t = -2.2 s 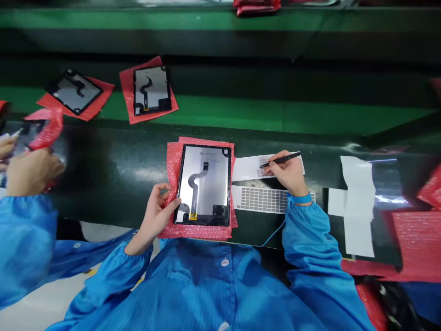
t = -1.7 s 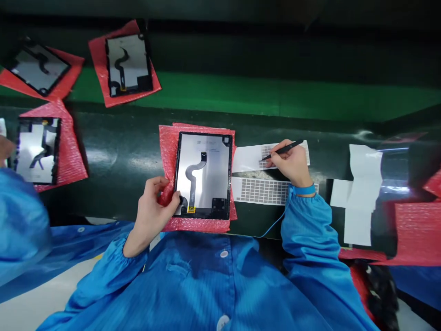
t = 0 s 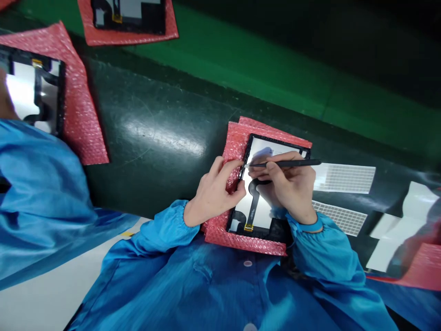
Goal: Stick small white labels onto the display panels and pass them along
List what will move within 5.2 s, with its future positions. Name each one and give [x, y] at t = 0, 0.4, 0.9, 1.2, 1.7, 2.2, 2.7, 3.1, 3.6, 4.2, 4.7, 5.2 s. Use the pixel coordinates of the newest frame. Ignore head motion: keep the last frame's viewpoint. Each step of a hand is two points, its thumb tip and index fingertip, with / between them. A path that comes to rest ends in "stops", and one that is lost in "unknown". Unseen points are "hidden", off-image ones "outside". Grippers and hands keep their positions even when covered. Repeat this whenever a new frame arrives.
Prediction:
display panel on red bubble wrap: [267, 188] [268, 189] [273, 194] [287, 202] [320, 223] [320, 222] [317, 219] [331, 225] [274, 193] [269, 190] [271, 190] [274, 192]
black tweezers: [285, 164] [284, 164] [308, 169] [374, 208] [319, 224] [317, 222] [317, 222] [336, 223] [340, 183] [334, 185] [335, 185] [347, 186]
left hand: [239, 181]/[243, 164] [240, 181]/[244, 167] [238, 183]/[245, 168] [237, 184]/[245, 168] [240, 187]/[241, 169] [239, 187]/[240, 169] [239, 186]/[240, 169] [255, 195]/[258, 174] [295, 214]/[297, 195] [295, 215]/[296, 196] [295, 213]/[299, 192] [295, 214]/[299, 190]
right hand: [265, 161]/[269, 160] [264, 161]/[267, 161] [291, 162]/[290, 163] [354, 198]/[355, 200] [304, 222]/[305, 219] [301, 221]/[302, 219] [303, 221]/[302, 218] [324, 221]/[319, 217] [327, 181]/[320, 178] [323, 184]/[315, 181] [323, 184]/[315, 181] [337, 184]/[331, 181]

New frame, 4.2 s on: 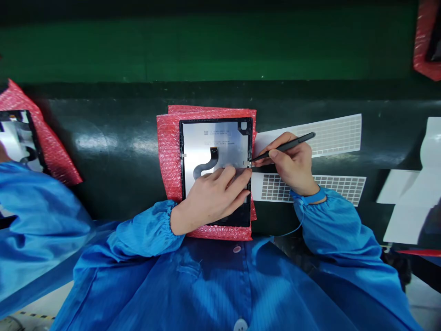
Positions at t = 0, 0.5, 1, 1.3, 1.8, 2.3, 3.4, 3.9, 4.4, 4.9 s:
display panel on red bubble wrap: [216, 171] [216, 170] [216, 171] [220, 181] [209, 212] outside hidden hidden hidden hidden
display panel on red bubble wrap: [433, 37] [433, 37] [433, 37] [433, 37] [433, 37] [433, 37] hidden hidden [210, 186] [216, 181]
black tweezers: [284, 147] [284, 147] [296, 144] [305, 143] [304, 143] [308, 146] [301, 151] [336, 153] [331, 140] [331, 144]
left hand: [246, 191]/[248, 170] [247, 189]/[250, 165] [248, 191]/[248, 163] [187, 173]/[176, 170] [172, 174]/[171, 170] [174, 40]/[135, 7] outside [206, 72]/[188, 32] [179, 200]/[170, 179] [185, 205]/[149, 167]
right hand: [266, 150]/[269, 148] [266, 150]/[268, 149] [280, 145]/[281, 144] [289, 143]/[292, 143] [290, 143]/[292, 142] [294, 146]/[292, 147] [284, 153]/[284, 151] [319, 151]/[306, 151] [310, 146]/[298, 136] [309, 145]/[307, 143]

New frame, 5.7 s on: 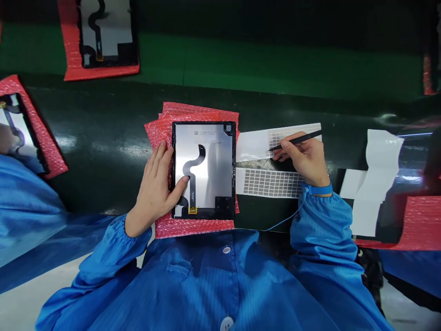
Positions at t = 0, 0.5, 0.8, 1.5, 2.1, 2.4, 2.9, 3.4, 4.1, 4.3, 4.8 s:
display panel on red bubble wrap: [203, 170] [197, 167] [195, 167] [185, 164] [190, 162] [188, 161] [192, 162] [194, 165] [198, 170] [202, 169] [203, 167]
black tweezers: [296, 141] [293, 141] [291, 141] [273, 133] [187, 132] [187, 131] [185, 131] [193, 128] [279, 174] [276, 169] [276, 166]
left hand: [187, 179]/[175, 146] [179, 176]/[171, 145] [181, 179]/[168, 144] [176, 156]/[167, 121] [175, 158]/[168, 154] [174, 157]/[166, 155] [178, 168]/[170, 153] [177, 165]/[175, 152] [192, 175]/[197, 166] [219, 191]/[225, 171] [222, 190]/[226, 167]
right hand: [279, 141]/[280, 143] [280, 140]/[282, 141] [278, 141]/[281, 142] [259, 130]/[258, 135] [174, 133]/[178, 138] [174, 133]/[179, 137] [171, 133]/[176, 137] [177, 125]/[184, 131] [261, 175]/[262, 172] [260, 169]/[261, 167] [258, 166]/[259, 166]

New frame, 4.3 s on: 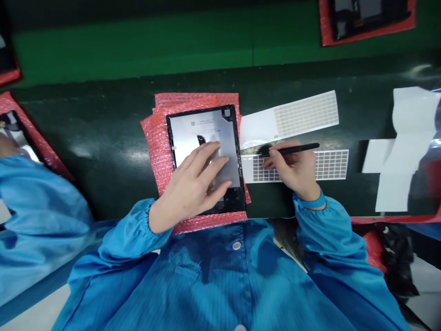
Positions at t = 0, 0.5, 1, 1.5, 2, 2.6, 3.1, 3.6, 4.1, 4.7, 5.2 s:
display panel on red bubble wrap: [206, 161] [207, 159] [207, 160] [207, 161] [208, 160] [208, 159] [207, 159] [207, 159] [209, 160] [205, 165] [169, 125]
black tweezers: [288, 151] [287, 148] [292, 145] [270, 112] [270, 121] [271, 122] [270, 123] [269, 123] [296, 109] stops
left hand: [227, 182]/[231, 160] [231, 181]/[232, 156] [231, 182]/[232, 155] [236, 175]/[232, 151] [236, 176]/[236, 156] [236, 176]/[238, 154] [236, 175]/[239, 152] [236, 174]/[240, 150] [235, 175]/[238, 148] [161, 164]/[162, 172] [165, 115]/[141, 86]
right hand: [269, 153]/[270, 151] [267, 150]/[268, 150] [275, 147]/[275, 149] [253, 115]/[253, 120] [254, 125]/[252, 132] [253, 126]/[252, 132] [252, 128]/[251, 132] [252, 129]/[250, 133] [278, 110]/[273, 113] [280, 104]/[278, 108] [285, 100]/[279, 109]

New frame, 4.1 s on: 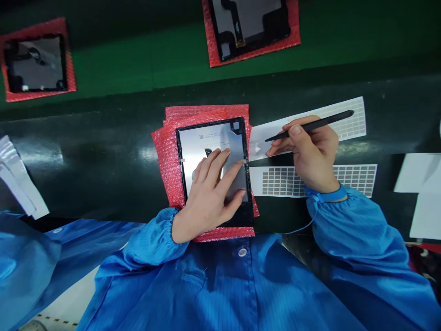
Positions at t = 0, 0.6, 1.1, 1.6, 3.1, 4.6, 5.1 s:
display panel on red bubble wrap: [215, 175] [210, 181] [119, 181] hidden hidden hidden hidden
display panel on red bubble wrap: [250, 25] [250, 25] [250, 25] [250, 25] hidden [210, 198] [221, 191]
black tweezers: [310, 126] [312, 119] [313, 121] [314, 121] [340, 118] [349, 124] [312, 153]
white sheet of small pale labels: [307, 128] [307, 128] [307, 128] [307, 128] [307, 128] [307, 128] [305, 137]
left hand: [241, 191]/[245, 165] [168, 178]/[169, 184] [173, 131]/[152, 103] unknown
right hand: [289, 127]/[284, 127] [292, 118]/[290, 121] [298, 116]/[292, 121] [298, 118]/[292, 122] [319, 112]/[307, 116] [328, 125]/[316, 113] [304, 158]/[297, 136]

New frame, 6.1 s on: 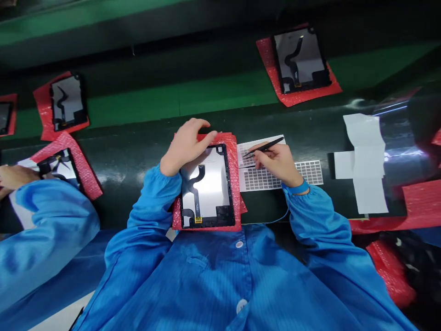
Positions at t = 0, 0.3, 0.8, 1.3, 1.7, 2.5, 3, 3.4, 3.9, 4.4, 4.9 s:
display panel on red bubble wrap: [207, 186] [206, 185] [205, 185] [204, 184] [203, 184] [193, 179] [189, 178] [189, 178] [196, 180] [197, 182] [203, 183]
black tweezers: [264, 147] [260, 152] [260, 154] [260, 154] [260, 150] [191, 158] [189, 158] [190, 158] [192, 156] [269, 162] [267, 167]
left hand: [215, 133]/[211, 130] [187, 152]/[180, 134] [185, 156]/[180, 138] [185, 155]/[183, 141] [185, 154]/[179, 138] [177, 169]/[177, 145] [177, 167]/[176, 146] [178, 168]/[177, 146] [182, 169]/[177, 146] [189, 192]/[187, 175] [210, 200]/[214, 182]
right hand: [252, 152]/[249, 151] [249, 159]/[247, 155] [246, 159]/[251, 157] [245, 159]/[251, 157] [250, 152]/[253, 152] [179, 162]/[184, 163] [179, 162]/[184, 162] [180, 161]/[184, 162] [180, 159]/[187, 160] [254, 162]/[258, 162] [251, 170]/[257, 168]

